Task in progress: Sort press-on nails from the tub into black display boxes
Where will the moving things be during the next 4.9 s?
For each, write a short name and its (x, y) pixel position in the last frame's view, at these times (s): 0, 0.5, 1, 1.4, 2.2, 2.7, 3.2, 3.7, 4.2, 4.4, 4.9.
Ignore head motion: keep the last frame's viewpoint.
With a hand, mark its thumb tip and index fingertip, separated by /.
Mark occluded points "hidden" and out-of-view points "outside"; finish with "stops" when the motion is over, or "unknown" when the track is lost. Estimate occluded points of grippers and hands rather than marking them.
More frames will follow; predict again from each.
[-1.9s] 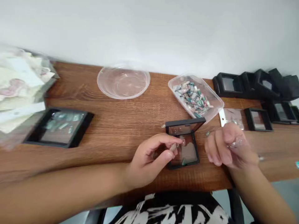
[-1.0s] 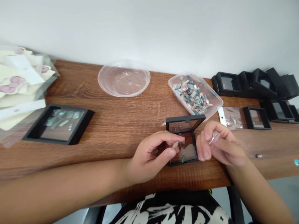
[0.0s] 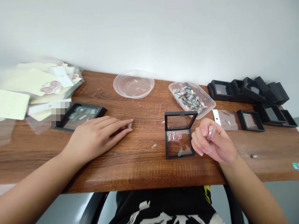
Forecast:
pearly silver press-on nail: (130, 126) (132, 120) stops
pink glitter press-on nail: (211, 132) (209, 136) hidden hidden hidden hidden hidden hidden hidden hidden (181, 149)
left hand: (129, 131)/(136, 123) (133, 128)/(140, 116) (183, 156)/(189, 151) (182, 165)/(185, 156) (179, 166)/(185, 160) (177, 152)/(186, 147) (178, 154)/(186, 149) (179, 158)/(170, 156) (181, 159)/(176, 157) (182, 159)/(176, 154) (179, 155)/(183, 150)
right hand: (207, 129)/(205, 137) (205, 134)/(203, 140) (183, 153)/(183, 153) (178, 157)/(180, 159) (174, 158)/(179, 160) (176, 149)/(171, 150) (175, 149)/(172, 152) (176, 147)/(176, 151) (178, 150)/(177, 153) (179, 149)/(179, 152) (183, 149)/(180, 148)

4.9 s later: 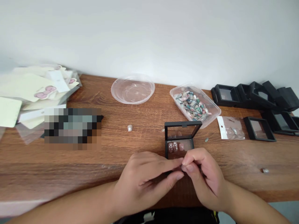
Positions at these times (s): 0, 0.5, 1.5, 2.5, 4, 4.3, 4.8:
pink glitter press-on nail: (184, 168) (183, 176) hidden (188, 146) (186, 142) stops
left hand: (182, 175)/(186, 169) (186, 186)/(186, 173) (177, 166)/(177, 160) (181, 197)/(184, 192) (182, 173)/(182, 172) stops
right hand: (187, 167)/(183, 168) (182, 171)/(179, 173) (181, 170)/(179, 171) (188, 145)/(191, 153) (191, 147)/(184, 140) (190, 146)/(184, 144) (193, 144)/(195, 144)

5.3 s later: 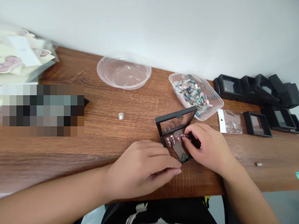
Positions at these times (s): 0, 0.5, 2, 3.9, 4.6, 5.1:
open black display box: (178, 134) (176, 134) (173, 133) (171, 135) stops
pink glitter press-on nail: hidden hidden hidden hidden (191, 139) (179, 151)
left hand: (179, 168)/(180, 167) (178, 170)/(180, 170) (177, 168)/(179, 164) (173, 203)/(152, 203) (172, 185)/(175, 155) (178, 159)/(178, 145)
right hand: (186, 136)/(186, 136) (183, 135)/(191, 141) (182, 140)/(181, 127) (202, 84)/(198, 80) (191, 144)/(183, 134) (182, 153)/(172, 150)

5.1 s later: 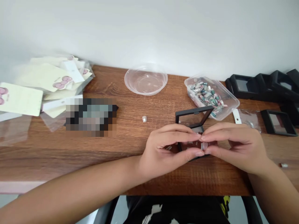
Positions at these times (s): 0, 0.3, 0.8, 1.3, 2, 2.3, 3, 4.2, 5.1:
pink glitter press-on nail: (204, 146) (202, 146) (200, 153) (200, 155) (197, 156) (196, 159) (196, 154) (200, 155) (209, 133)
left hand: (204, 153)/(203, 140) (200, 150)/(203, 145) (200, 159)/(201, 152) (202, 161)/(200, 155) (199, 158)/(196, 156) (195, 158)/(196, 157) (196, 157)/(195, 153) (195, 160)/(193, 154) (197, 160)/(190, 154)
right hand: (206, 148)/(199, 144) (202, 149)/(199, 145) (199, 157)/(196, 153) (201, 154)/(195, 154) (198, 157)/(195, 157) (201, 156)/(193, 159) (199, 158)/(197, 159) (195, 160)/(204, 165) (210, 138)/(211, 131)

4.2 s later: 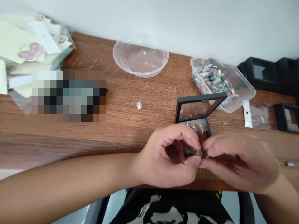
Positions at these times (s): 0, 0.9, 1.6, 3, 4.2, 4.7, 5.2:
pink glitter press-on nail: (206, 154) (217, 127) hidden (201, 136) (204, 127) stops
grey press-on nail: (199, 153) (198, 153) (206, 184) (206, 188) (208, 178) (207, 179) (207, 180)
left hand: (199, 160)/(197, 153) (202, 160)/(195, 153) (200, 187)/(206, 184) (200, 190)/(208, 188) (205, 186)/(205, 179) stops
right hand: (199, 160)/(209, 166) (218, 133)/(220, 126) (204, 133)/(199, 123) (202, 138)/(204, 139) (204, 132)/(201, 124) (200, 135)/(198, 124) (197, 132)/(194, 122)

